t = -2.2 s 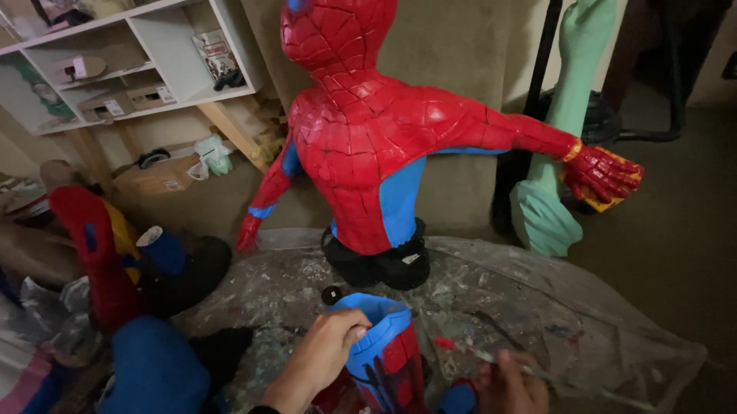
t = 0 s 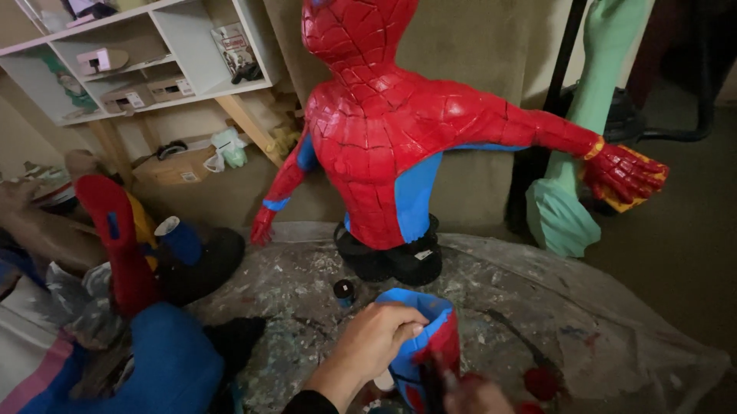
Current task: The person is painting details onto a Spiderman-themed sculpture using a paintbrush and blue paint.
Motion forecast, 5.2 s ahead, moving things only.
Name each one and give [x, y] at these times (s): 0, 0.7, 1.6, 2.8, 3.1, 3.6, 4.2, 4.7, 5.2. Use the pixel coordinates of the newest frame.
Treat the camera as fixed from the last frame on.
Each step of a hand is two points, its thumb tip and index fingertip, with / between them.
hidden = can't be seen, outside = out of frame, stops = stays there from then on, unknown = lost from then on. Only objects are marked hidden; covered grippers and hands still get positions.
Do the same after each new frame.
blue and red Spiderman lower leg piece: [424, 359] [431, 360] [419, 352] [418, 347] [422, 349] [425, 347] [426, 347] [436, 346] [434, 350]
long paintbrush with red tip: [458, 389] [432, 405] [493, 321] [523, 346] [549, 339] [539, 327] [576, 341] [570, 388] [559, 389]
left hand: [422, 331]/[423, 325] [418, 328]/[422, 322] [396, 281]/[400, 278] [404, 276]/[409, 273] [406, 279]/[411, 276] [418, 279]/[423, 274] [409, 286]/[417, 284] [414, 291]/[423, 292] [420, 284]/[425, 282]
right hand: [452, 394]/[461, 375] [450, 388]/[455, 391] [483, 312]/[477, 319] [474, 304]/[482, 315] [497, 300]/[505, 315] [477, 297]/[490, 310] [527, 308]/[533, 322] [519, 332]/[518, 346] [521, 343]/[522, 348]

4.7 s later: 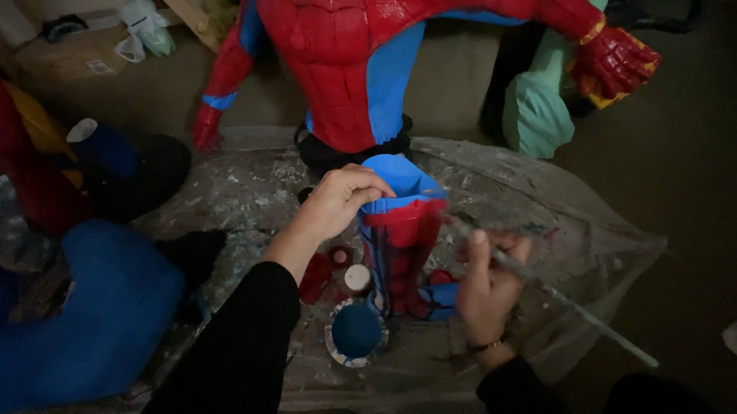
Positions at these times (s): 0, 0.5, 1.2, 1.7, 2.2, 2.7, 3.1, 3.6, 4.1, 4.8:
long paintbrush with red tip: [536, 282] [523, 283] [459, 318] [471, 328] [479, 319] [491, 316] [477, 335] [493, 321] [519, 305] [513, 252]
left hand: [380, 194]/[390, 196] [386, 187]/[392, 184] [396, 182]/[395, 180] [397, 178]/[398, 177] [396, 172]/[391, 176] stops
right hand: [490, 231]/[487, 245] [490, 243]/[490, 248] [422, 271]/[425, 271] [433, 281]/[430, 281] [428, 289]/[429, 288] [435, 287]/[435, 289] [446, 293]/[442, 306] [433, 293]/[432, 291] [441, 277]/[446, 280] [462, 221]/[466, 238]

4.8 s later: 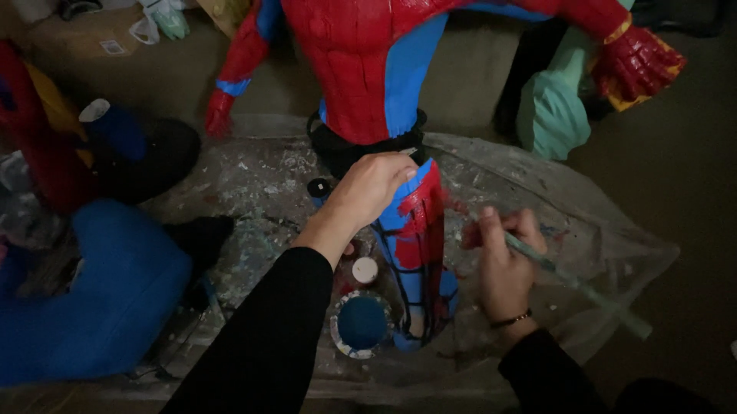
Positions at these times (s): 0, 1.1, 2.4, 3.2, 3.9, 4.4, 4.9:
blue and red Spiderman lower leg piece: [415, 251] [415, 253] [418, 253] [412, 256] [408, 266] stops
long paintbrush with red tip: [536, 258] [548, 286] [487, 297] [544, 322] [534, 292] [518, 329] [516, 341]
left hand: [413, 170]/[413, 171] [416, 174]/[417, 175] [428, 171]/[425, 171] [419, 165]/[413, 168] [414, 170]/[405, 173] stops
right hand: [483, 223]/[486, 241] [508, 230]/[509, 247] [471, 250]/[476, 249] [493, 284]/[504, 281] [482, 260]/[482, 272] [477, 276]/[474, 282] [471, 295]/[474, 295]

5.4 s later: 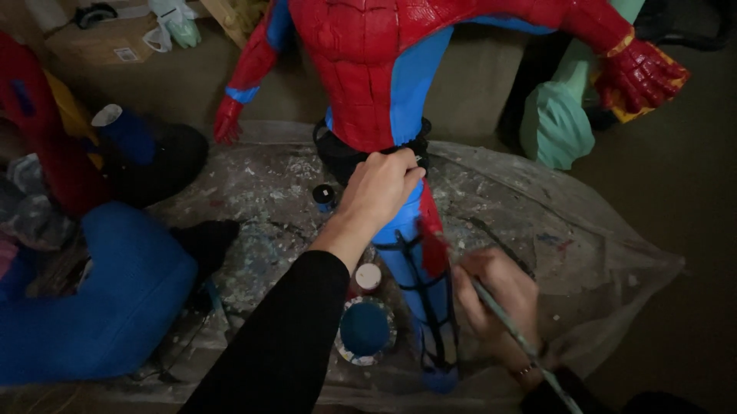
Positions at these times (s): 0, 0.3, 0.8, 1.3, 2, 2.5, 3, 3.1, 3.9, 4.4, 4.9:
blue and red Spiderman lower leg piece: [419, 270] [419, 267] [415, 265] [414, 264] [420, 264] [422, 264] [413, 253] [413, 262] [426, 269] stops
long paintbrush with red tip: [504, 322] [514, 335] [601, 302] [558, 293] [555, 314] [593, 267] [495, 296] [516, 247] [538, 220] [539, 210] [533, 220]
left hand: [421, 171]/[408, 169] [420, 169]/[409, 170] [416, 179]/[419, 170] [406, 189]/[412, 174] [406, 186]/[399, 181] [401, 185]/[392, 182] [396, 187]/[389, 187] [397, 189]/[392, 186] [398, 193]/[388, 196] [398, 194]/[391, 194] [400, 194]/[396, 190]
right hand: [460, 269]/[467, 267] [452, 288]/[462, 291] [544, 266]/[546, 267] [532, 298]/[535, 309] [532, 310]/[540, 335] [533, 250]/[529, 252] [427, 261]/[434, 260] [444, 233]/[446, 240] [480, 202]/[481, 213] [471, 200]/[475, 202] [462, 207]/[467, 209]

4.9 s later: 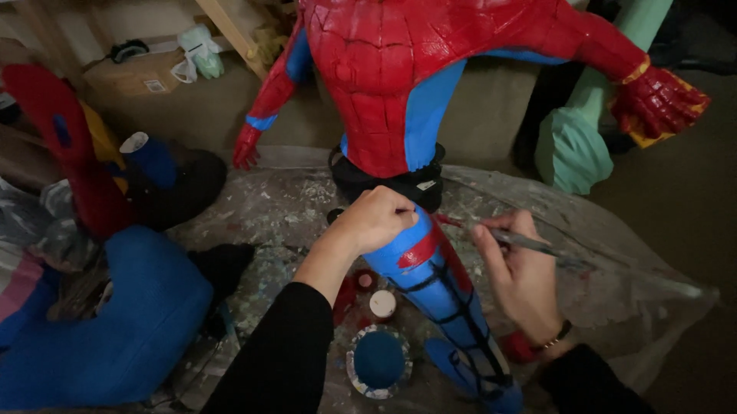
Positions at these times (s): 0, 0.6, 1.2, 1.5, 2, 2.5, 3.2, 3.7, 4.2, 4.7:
blue and red Spiderman lower leg piece: [440, 293] [434, 292] [439, 281] [444, 292] [419, 278] [415, 294] [400, 291] [401, 291] [396, 291] [394, 290]
long paintbrush with red tip: [553, 251] [530, 332] [492, 359] [543, 310] [464, 326] [616, 305] [560, 343] [629, 356] [516, 340] [520, 344]
left hand: [414, 219]/[411, 215] [415, 218]/[408, 219] [421, 218]/[414, 219] [420, 214]/[412, 210] [400, 210]/[379, 206] [365, 220]/[356, 207] [325, 231]/[319, 230] [331, 230]/[325, 232] [333, 230]/[324, 229] [332, 227]/[320, 225]
right hand: [478, 236]/[484, 238] [462, 286]/[466, 285] [444, 313]/[447, 307] [479, 272]/[483, 270] [450, 294]/[442, 294] [559, 285]/[559, 289] [538, 349]/[550, 359] [566, 332]/[562, 328] [481, 322]/[477, 320] [477, 320]/[472, 316]

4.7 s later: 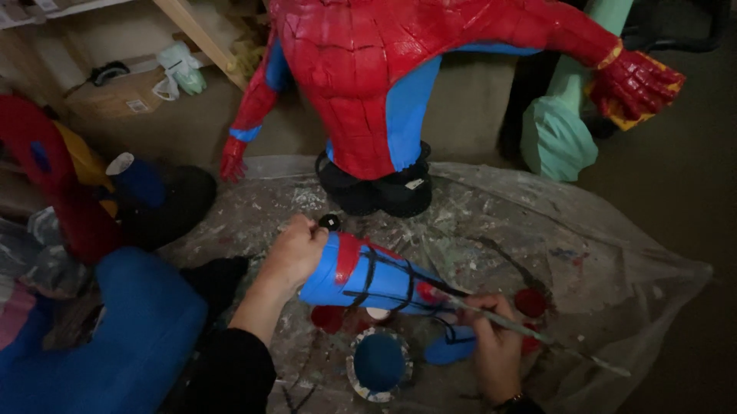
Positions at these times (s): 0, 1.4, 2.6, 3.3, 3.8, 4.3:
blue and red Spiderman lower leg piece: [389, 284] [393, 289] [385, 286] [378, 276] stops
long paintbrush with red tip: [518, 329] [577, 301] [649, 331] [527, 280] [523, 305] [526, 320]
left hand: [323, 226]/[311, 225] [325, 234]/[320, 231] [305, 231]/[302, 230] [304, 223]/[304, 224] stops
right hand: [475, 308]/[469, 304] [526, 288]/[518, 288] [589, 300]/[577, 309] [504, 277]/[503, 290] [494, 294]/[499, 299] [490, 305]/[496, 315]

